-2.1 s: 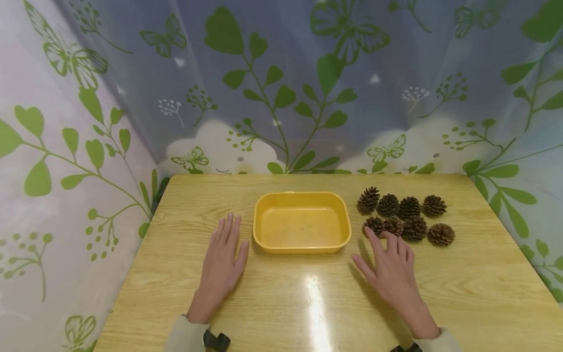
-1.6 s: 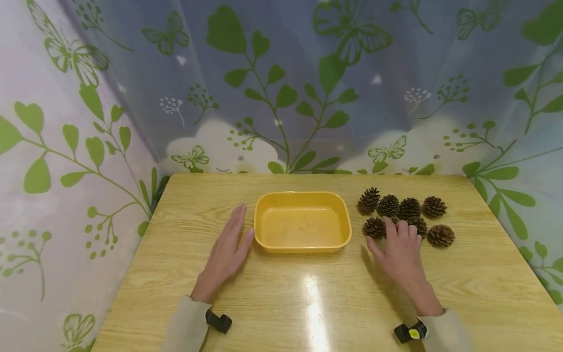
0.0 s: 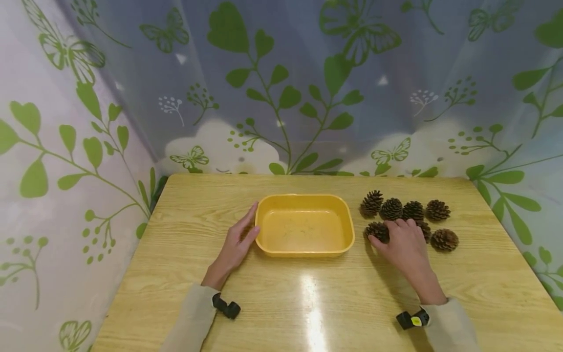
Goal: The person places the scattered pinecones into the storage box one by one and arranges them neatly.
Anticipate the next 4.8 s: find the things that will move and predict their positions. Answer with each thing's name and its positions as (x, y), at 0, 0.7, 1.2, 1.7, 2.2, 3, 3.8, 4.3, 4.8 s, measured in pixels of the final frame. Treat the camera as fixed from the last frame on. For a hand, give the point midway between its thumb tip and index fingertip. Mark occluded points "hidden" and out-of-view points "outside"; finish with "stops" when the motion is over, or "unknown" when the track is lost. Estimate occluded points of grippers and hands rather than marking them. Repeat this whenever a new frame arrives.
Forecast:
brown pinecone: (377, 232) (374, 231) (375, 228) (375, 227) (372, 220) (341, 214) (314, 213) (296, 212) (290, 210)
right hand: (373, 229) (370, 227) (369, 224) (369, 223) (367, 218) (339, 211) (312, 212) (294, 211) (289, 208)

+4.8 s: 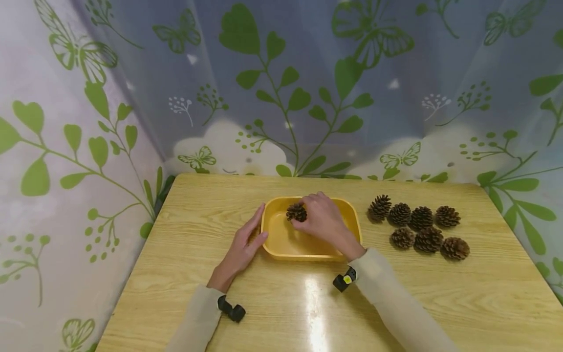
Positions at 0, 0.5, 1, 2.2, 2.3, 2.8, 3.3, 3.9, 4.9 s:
brown pinecone: (296, 213) (290, 213) (287, 214) (282, 215) stops
right hand: (295, 211) (290, 211) (287, 212) (283, 215) (283, 214) (291, 211) (302, 216) (322, 222) (352, 222)

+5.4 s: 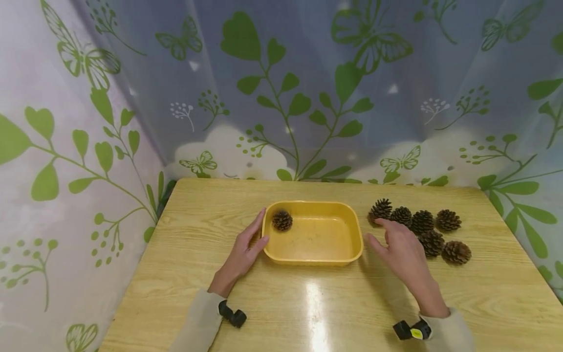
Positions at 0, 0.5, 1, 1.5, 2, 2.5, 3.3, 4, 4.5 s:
right hand: (366, 226) (376, 225) (389, 227) (397, 232) (399, 236) (401, 238) (400, 236) (397, 234) (391, 230)

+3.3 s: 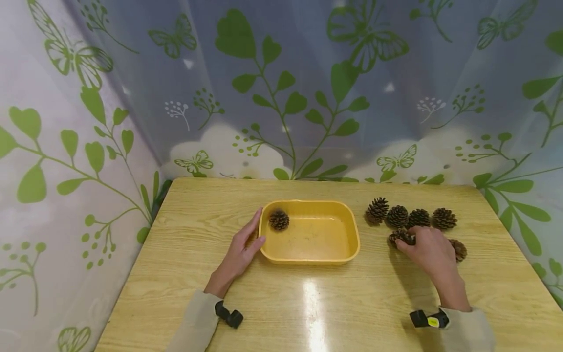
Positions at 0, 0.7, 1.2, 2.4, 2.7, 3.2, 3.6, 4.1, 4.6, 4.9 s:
brown pinecone: (402, 240) (397, 237) (391, 234) (381, 225) (378, 223) (366, 221) (358, 221) (345, 223) (332, 222) (327, 222)
right hand: (396, 235) (394, 233) (388, 229) (379, 221) (375, 219) (364, 218) (356, 218) (345, 219) (333, 218) (327, 217)

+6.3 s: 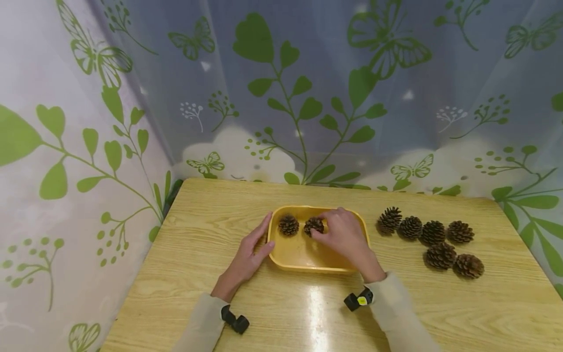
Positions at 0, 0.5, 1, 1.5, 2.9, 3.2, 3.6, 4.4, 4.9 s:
right hand: (314, 222) (310, 223) (309, 220) (309, 220) (327, 218) (335, 215) (349, 208) (376, 206) (383, 209)

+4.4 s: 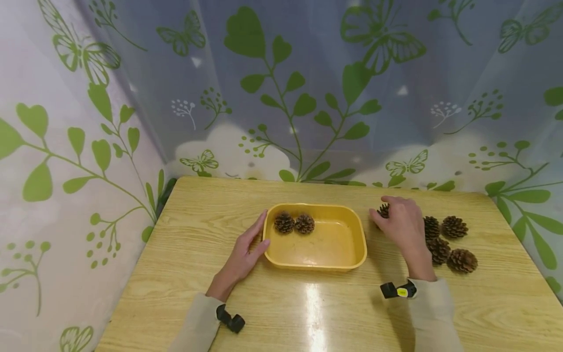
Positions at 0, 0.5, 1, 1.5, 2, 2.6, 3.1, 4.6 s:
dark spiky pinecone: (384, 213) (385, 214) (385, 215) (384, 215) (378, 217) (379, 213) (378, 209) (347, 211)
right hand: (371, 203) (378, 206) (382, 208) (380, 212) (372, 221) (371, 212) (371, 206) (339, 207)

